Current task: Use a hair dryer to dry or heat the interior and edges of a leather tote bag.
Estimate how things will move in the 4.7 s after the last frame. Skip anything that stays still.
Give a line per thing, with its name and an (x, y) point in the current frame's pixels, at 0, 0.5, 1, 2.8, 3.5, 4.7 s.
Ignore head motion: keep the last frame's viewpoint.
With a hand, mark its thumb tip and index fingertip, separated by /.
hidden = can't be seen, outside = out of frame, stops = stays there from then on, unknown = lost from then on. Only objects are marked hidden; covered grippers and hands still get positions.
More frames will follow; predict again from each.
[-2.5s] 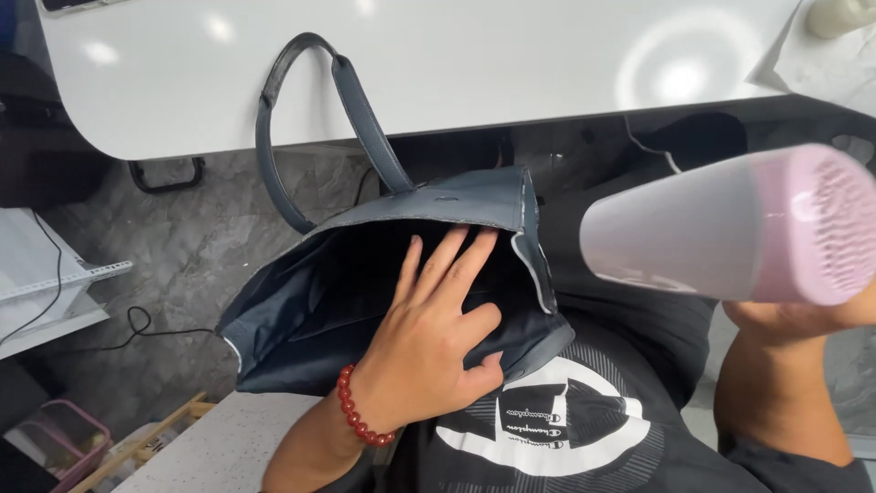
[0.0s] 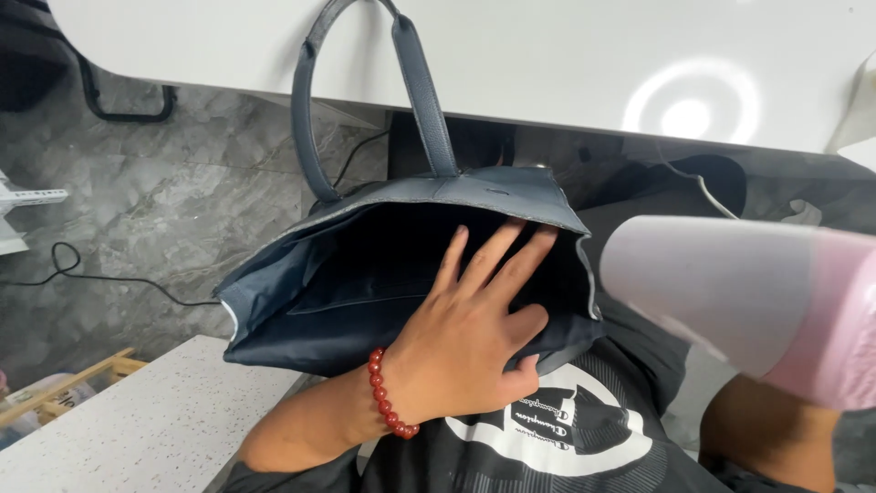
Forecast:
blue-gray leather tote bag: (411, 274) (415, 285) (419, 280) (423, 278) (385, 296) (422, 198)
white and pink hair dryer: hidden hidden (797, 199) outside stops
left hand: (528, 367)/(513, 348) (536, 368)/(524, 343) (546, 364)/(529, 314) (389, 270)/(403, 244) (256, 216)/(295, 215) (459, 419)/(430, 398)

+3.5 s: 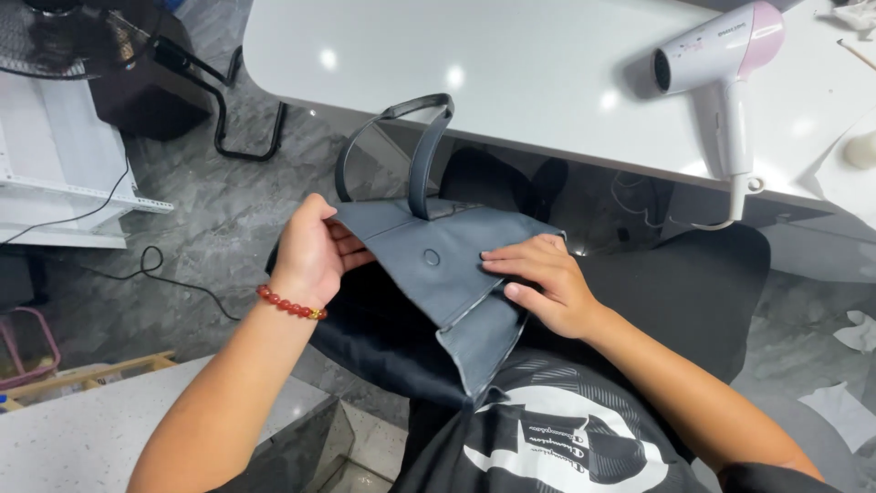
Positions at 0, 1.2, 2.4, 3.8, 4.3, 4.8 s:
blue-gray leather tote bag: (418, 294) (467, 218) (511, 242) (530, 187) (562, 222) (582, 213)
left hand: (330, 204)/(358, 211) (465, 400)/(443, 376) (494, 393)/(490, 382) (499, 335)/(494, 330) (520, 290)/(527, 269) (526, 271)/(536, 251)
right hand: (509, 289)/(490, 265) (488, 303)/(488, 287) (726, 230)/(687, 234) (659, 159)/(632, 158) (681, 174)/(656, 170) (790, 280)/(738, 250)

